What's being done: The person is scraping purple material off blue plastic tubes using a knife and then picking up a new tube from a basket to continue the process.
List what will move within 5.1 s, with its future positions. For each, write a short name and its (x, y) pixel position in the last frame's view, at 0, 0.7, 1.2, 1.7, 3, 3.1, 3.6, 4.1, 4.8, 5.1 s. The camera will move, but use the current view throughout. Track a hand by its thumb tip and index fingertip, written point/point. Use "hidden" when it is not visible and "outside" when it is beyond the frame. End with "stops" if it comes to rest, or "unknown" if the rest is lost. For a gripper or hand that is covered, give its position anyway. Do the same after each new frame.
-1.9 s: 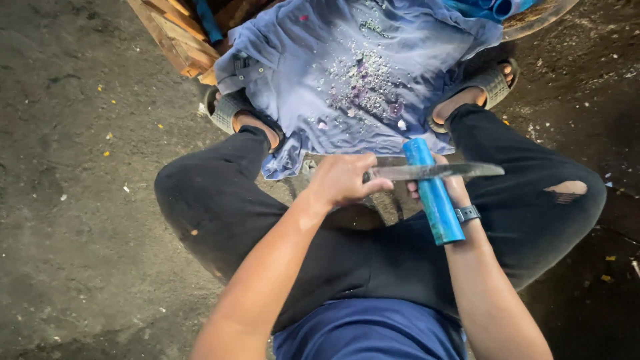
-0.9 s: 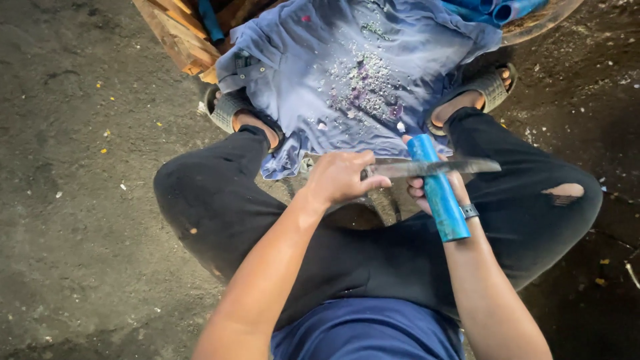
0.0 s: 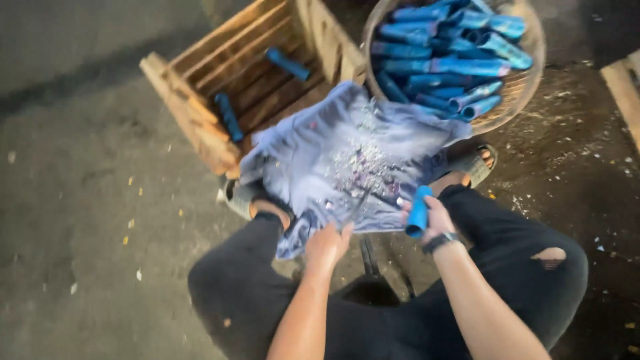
long metal knife: (355, 210) (376, 210) (384, 193) (384, 178) (427, 256) (422, 256) (426, 256) (432, 259) (407, 235) (424, 243)
blue plastic tube: (419, 211) (260, 86) (286, 65) stops
blue plastic tube with purple end: (481, 107) (482, 91) (487, 106) (483, 186) (431, 270) (430, 269) (430, 268) (431, 267) (430, 259) (429, 257)
left hand: (350, 226)/(333, 235) (368, 223)/(348, 233) (375, 209)/(358, 221) (381, 209)/(366, 207) (403, 273)/(378, 260) (396, 262)/(373, 258) (401, 273)/(378, 259) (408, 276)/(381, 262) (395, 252)/(373, 247) (400, 260)/(379, 251)
right hand: (420, 196)/(409, 200) (455, 115)/(458, 107) (495, 119)/(486, 121) (502, 165)/(467, 148) (418, 244)/(409, 236) (415, 234)/(408, 257) (424, 231)/(412, 240) (426, 234)/(416, 233) (429, 225)/(416, 230) (429, 224)/(417, 225)

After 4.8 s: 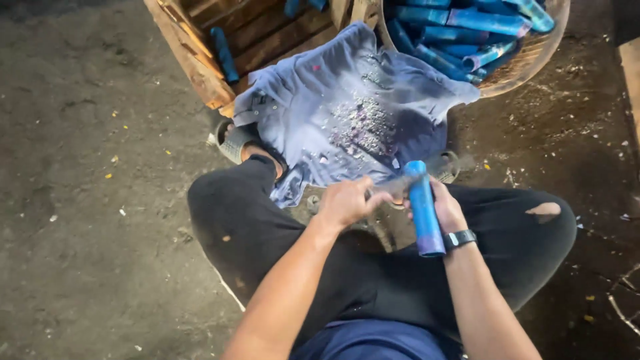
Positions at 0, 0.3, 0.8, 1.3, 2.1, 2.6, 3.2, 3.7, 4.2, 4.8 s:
long metal knife: (404, 181) (420, 191) (425, 198) (420, 191) (409, 175) (409, 177) (401, 173) (419, 182) (423, 192) (427, 201)
left hand: (390, 195)/(367, 193) (394, 205)/(373, 197) (400, 210)/(379, 201) (397, 206)/(373, 199) (387, 191)/(367, 191) (385, 196)/(364, 193) (380, 191)/(356, 193) (394, 200)/(372, 193) (398, 207)/(374, 200) (402, 213)/(378, 202)
right hand: (426, 177)/(412, 182) (426, 177)/(414, 179) (424, 177)/(411, 185) (424, 180)/(412, 189) (427, 179)/(413, 179) (430, 174)/(412, 185) (428, 179)/(412, 185) (410, 179)/(402, 192) (423, 170)/(404, 190) (424, 169)/(406, 187)

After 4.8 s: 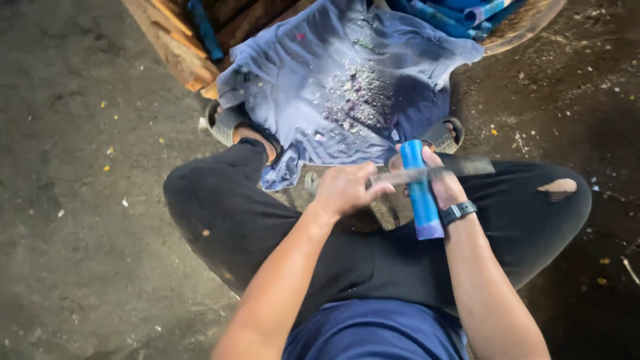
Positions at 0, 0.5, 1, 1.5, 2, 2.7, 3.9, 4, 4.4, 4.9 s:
long metal knife: (420, 174) (401, 145) (401, 148) (418, 169) (399, 149) (417, 172) (395, 147) (394, 140) (423, 173) (407, 149)
left hand: (393, 188)/(369, 178) (380, 167)/(358, 166) (376, 171)/(352, 170) (388, 186)/(367, 176) (377, 168)/(355, 167) (390, 187)/(368, 177) (377, 167)/(355, 171) (372, 164)/(349, 167) (393, 188)/(370, 175) (381, 172)/(356, 167)
right hand: (417, 139)/(399, 160) (422, 141)/(402, 162) (421, 147)/(407, 164) (419, 148)/(410, 159) (432, 138)/(402, 153) (420, 146)/(406, 157) (418, 145)/(405, 161) (421, 141)/(405, 159) (417, 136)/(398, 154) (420, 145)/(413, 160)

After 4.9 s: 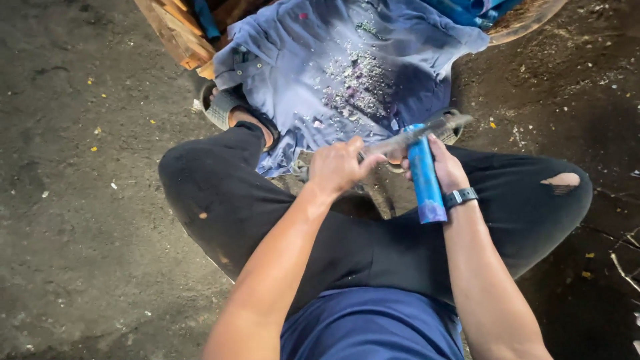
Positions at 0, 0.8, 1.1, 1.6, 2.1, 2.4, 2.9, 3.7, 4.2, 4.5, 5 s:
long metal knife: (410, 137) (428, 175) (421, 153) (394, 129) (422, 159) (424, 161) (398, 130) (424, 166) (425, 166) (428, 174) (421, 156)
left hand: (382, 160)/(357, 155) (397, 187)/(375, 174) (391, 167)/(365, 163) (372, 154)/(345, 157) (392, 173)/(366, 163) (394, 173)/(370, 163) (375, 156)/(350, 152) (395, 179)/(372, 167) (395, 180)/(373, 167) (396, 187)/(373, 169) (392, 172)/(364, 161)
right hand: (422, 134)/(413, 149) (419, 131)/(402, 149) (416, 131)/(404, 149) (423, 132)/(399, 155) (422, 131)/(409, 149) (417, 135)/(405, 150) (416, 135)/(405, 152) (417, 130)/(407, 150) (426, 136)/(411, 144) (421, 133)/(403, 148) (423, 137)/(415, 138)

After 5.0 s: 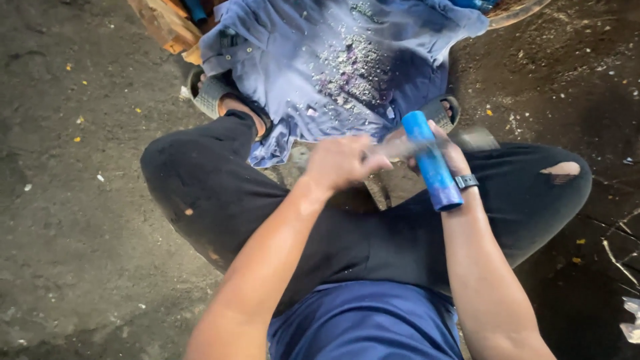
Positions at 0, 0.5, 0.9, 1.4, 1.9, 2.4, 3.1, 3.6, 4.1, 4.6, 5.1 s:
long metal knife: (422, 146) (399, 119) (409, 126) (355, 71) (397, 113) (418, 134) (416, 132) (422, 138) (426, 149) (415, 126) (410, 122)
blue plastic tube with purple end: (432, 161) (437, 163) (436, 160) (420, 122) (417, 190) (420, 169) (424, 166) stops
left hand: (392, 163)/(363, 152) (375, 150)/(349, 146) (380, 149)/(358, 145) (351, 113)/(346, 123) (390, 140)/(382, 143) (384, 150)/(361, 145) (388, 156)/(363, 154) (390, 159)/(362, 153) (395, 163)/(368, 152) (385, 151)/(359, 144) (383, 150)/(359, 150)
right hand: (424, 126)/(415, 128) (428, 125)/(408, 139) (430, 123)/(407, 136) (460, 123)/(464, 118) (415, 143)/(393, 136) (421, 135)/(406, 144) (434, 135)/(426, 130) (438, 127)/(418, 141) (439, 123)/(411, 119) (440, 125)/(414, 132) (436, 126)/(409, 141)

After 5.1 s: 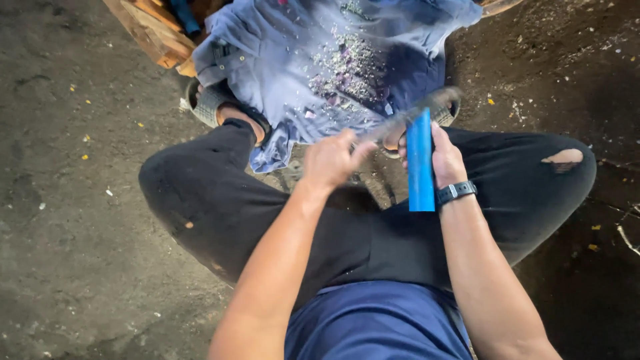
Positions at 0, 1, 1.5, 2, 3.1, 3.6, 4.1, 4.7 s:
long metal knife: (402, 119) (414, 140) (423, 153) (393, 118) (406, 127) (400, 124) (416, 143) (414, 145)
left hand: (377, 149)/(354, 150) (386, 161)/(363, 152) (391, 169)/(367, 156) (368, 147)/(346, 144) (380, 153)/(357, 150) (375, 149)/(350, 147) (386, 161)/(363, 153) (385, 161)/(359, 152)

